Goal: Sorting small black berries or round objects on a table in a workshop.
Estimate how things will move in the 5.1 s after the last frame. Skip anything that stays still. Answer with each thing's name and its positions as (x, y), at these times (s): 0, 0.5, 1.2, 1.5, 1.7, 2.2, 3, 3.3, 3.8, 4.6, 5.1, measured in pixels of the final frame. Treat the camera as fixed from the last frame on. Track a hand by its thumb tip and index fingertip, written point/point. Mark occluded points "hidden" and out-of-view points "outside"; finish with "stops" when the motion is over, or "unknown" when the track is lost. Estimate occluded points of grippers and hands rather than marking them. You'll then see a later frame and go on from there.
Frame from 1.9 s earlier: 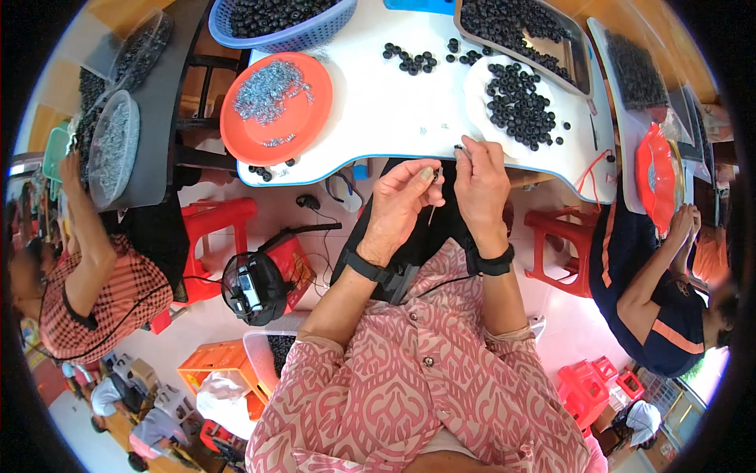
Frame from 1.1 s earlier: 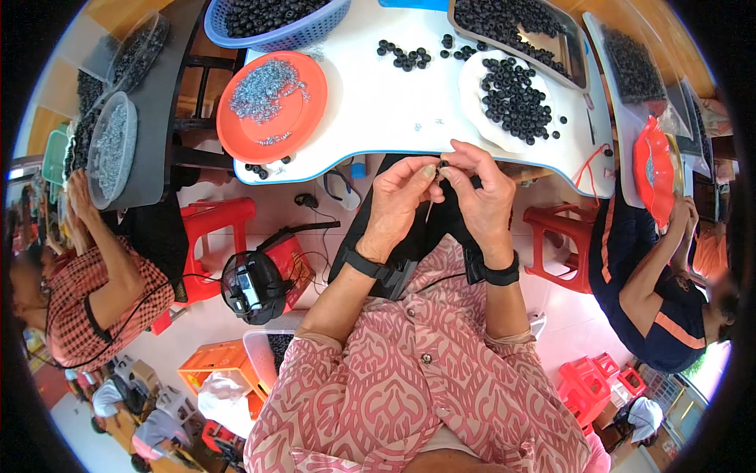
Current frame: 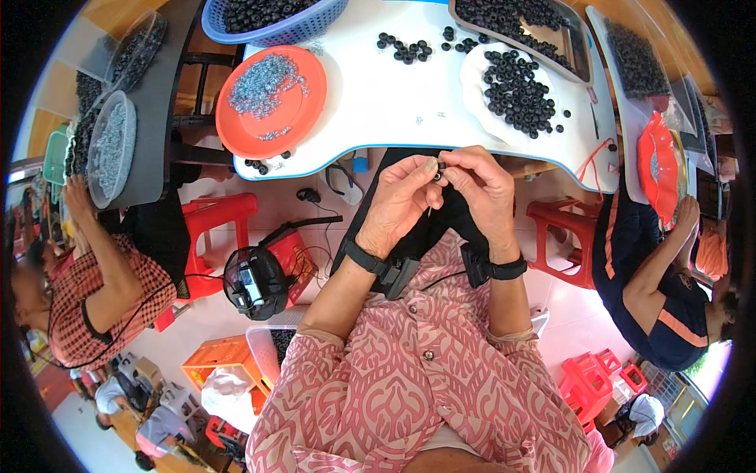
right hand: (451, 170)/(447, 156) (457, 165)/(456, 158) (456, 169)/(457, 162) (457, 170)/(456, 163) (456, 170)/(456, 163) (458, 169)/(458, 162) (456, 170)/(457, 163) (455, 171)/(455, 165) (445, 179)/(449, 172) stops

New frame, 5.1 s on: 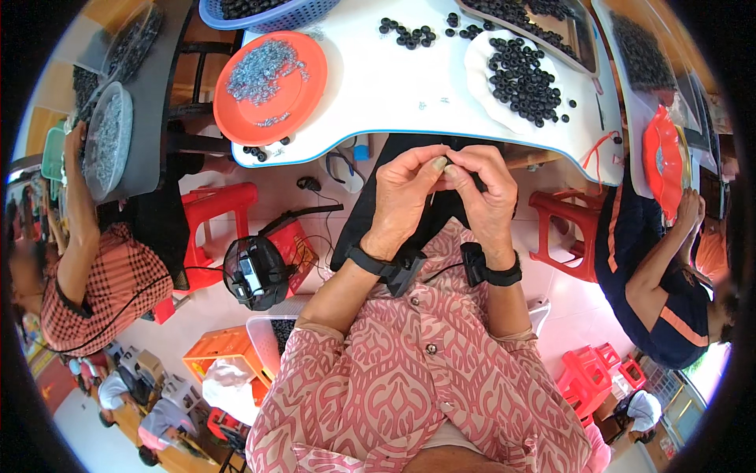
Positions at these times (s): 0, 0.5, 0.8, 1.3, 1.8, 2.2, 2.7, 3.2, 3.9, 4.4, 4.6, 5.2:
thin metal pick tool: (432, 194) hidden hidden hidden hidden hidden hidden (434, 193) (434, 193) (439, 176) stops
black round plastic cap: (446, 162) (452, 162) (451, 161) (450, 160) (449, 161) (450, 161) (449, 161) (449, 163) (442, 162) (437, 162) stops
left hand: (438, 160)/(446, 149) (440, 160)/(450, 148) (436, 159)/(448, 147) (435, 160)/(447, 147) (435, 159)/(447, 145) (436, 160)/(448, 147) (438, 160)/(448, 147) (440, 162)/(444, 146) (437, 163)/(443, 148) (430, 160)/(442, 149) (424, 156)/(438, 148) (422, 155)/(429, 151)

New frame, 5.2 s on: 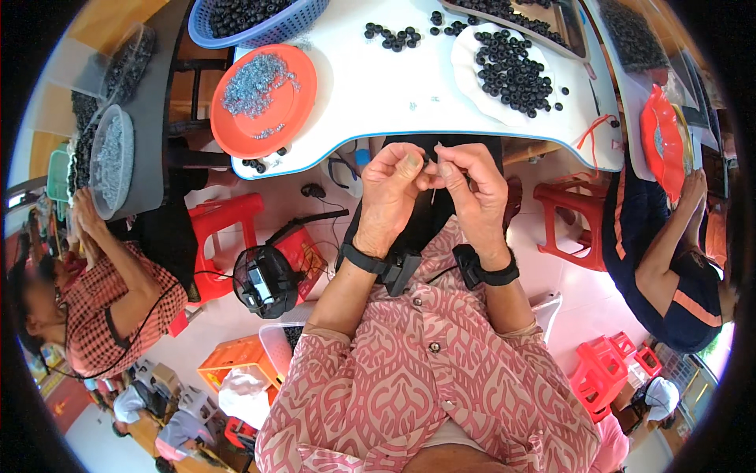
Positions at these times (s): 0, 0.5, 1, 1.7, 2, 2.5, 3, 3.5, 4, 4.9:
thin metal pick tool: (435, 177) (440, 178) (444, 184) (442, 184) (444, 175) (449, 162) (448, 162) (447, 173) stops
black round plastic cap: (424, 160) (441, 164) (444, 166) (447, 158) (409, 110) hidden hidden hidden hidden hidden
tiny metal spring clip: (412, 105) (412, 105) (412, 105) (412, 105) (412, 105) (412, 105) (409, 107) (415, 112) (429, 129) (424, 126)
left hand: (414, 156)/(422, 151) (443, 175)/(440, 154) (444, 175)/(444, 156) (447, 166)/(448, 150) (407, 121)/(405, 110) outside/(278, 2) (407, 115)/(404, 101) (412, 112)/(413, 107) (424, 131)/(425, 121) (412, 115)/(418, 118)
right hand: (445, 165)/(443, 151) (455, 165)/(452, 157) (458, 165)/(459, 166) (459, 155)/(457, 162) (463, 148)/(460, 153) (433, 177)/(435, 177) (434, 173)/(437, 173) (442, 142)/(441, 137) (438, 128)/(430, 134) (435, 130)/(432, 131)

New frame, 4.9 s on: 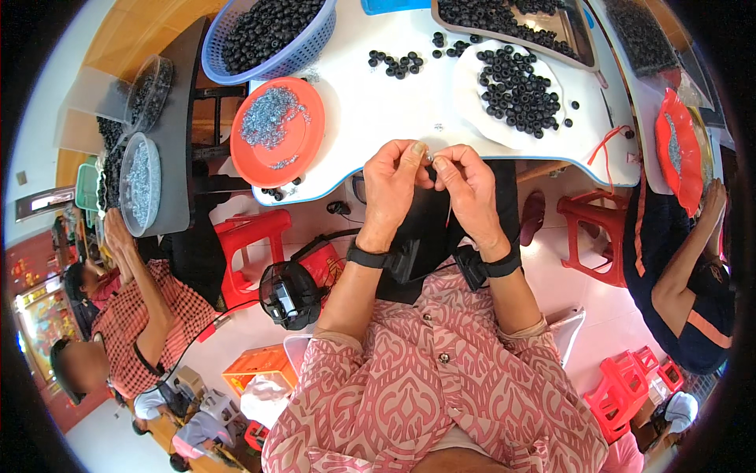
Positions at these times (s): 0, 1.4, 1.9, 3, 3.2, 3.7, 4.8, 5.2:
left hand: (417, 145)/(424, 147) (431, 163)/(428, 158) (424, 155)/(421, 159) (418, 156)/(421, 145) (427, 168)/(429, 159) (413, 152)/(413, 153) (424, 164)/(428, 164) (419, 167)/(429, 164)

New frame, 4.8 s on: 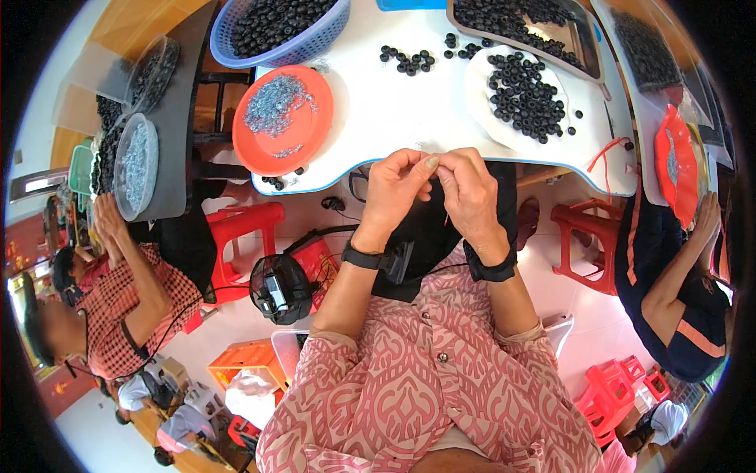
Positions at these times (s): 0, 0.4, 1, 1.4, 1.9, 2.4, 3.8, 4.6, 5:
left hand: (431, 160)/(434, 161) (426, 162)/(435, 160) (433, 162)/(439, 167) (432, 158)/(437, 174) (422, 154)/(438, 164) (432, 170)/(433, 162) (422, 175)/(427, 166) (438, 169)/(442, 170) (441, 163)/(448, 168)
right hand: (442, 166)/(443, 158) (444, 168)/(444, 161) (447, 168)/(445, 164) (446, 171)/(447, 172) (450, 167)/(444, 169) (449, 167)/(441, 173) (436, 170)/(435, 171) (450, 174)/(449, 176) (456, 172)/(456, 170)

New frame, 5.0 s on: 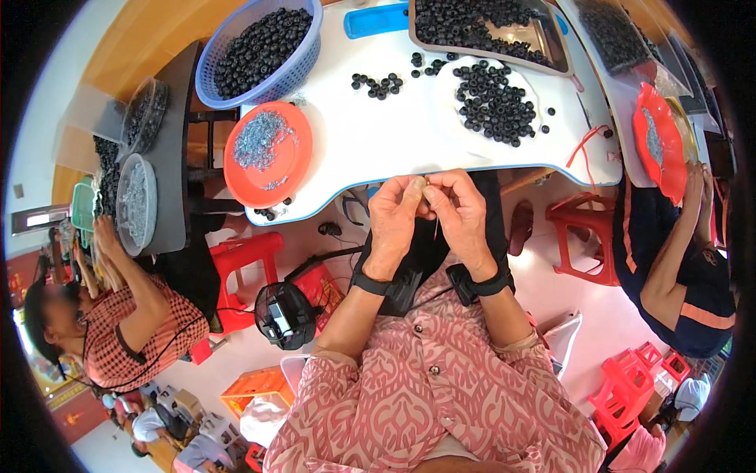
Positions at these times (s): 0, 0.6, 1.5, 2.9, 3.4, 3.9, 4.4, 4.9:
black round plastic cap: (372, 92) (372, 92) (372, 92) (380, 105) (390, 131) (405, 169) (418, 189) (431, 196)
left hand: (417, 181)/(425, 185) (373, 128)/(374, 126) (362, 105)/(356, 103) (383, 110)/(375, 102) (376, 113)/(382, 102) (394, 168)/(410, 153) (413, 191)/(420, 169) (424, 195)/(429, 180)
right hand: (431, 187)/(432, 186) (438, 185)/(440, 185) (434, 187)/(439, 186) (432, 190)/(435, 190) (432, 192)/(435, 192) (437, 189)/(436, 190) (450, 191)/(446, 188) (448, 192)/(443, 189)

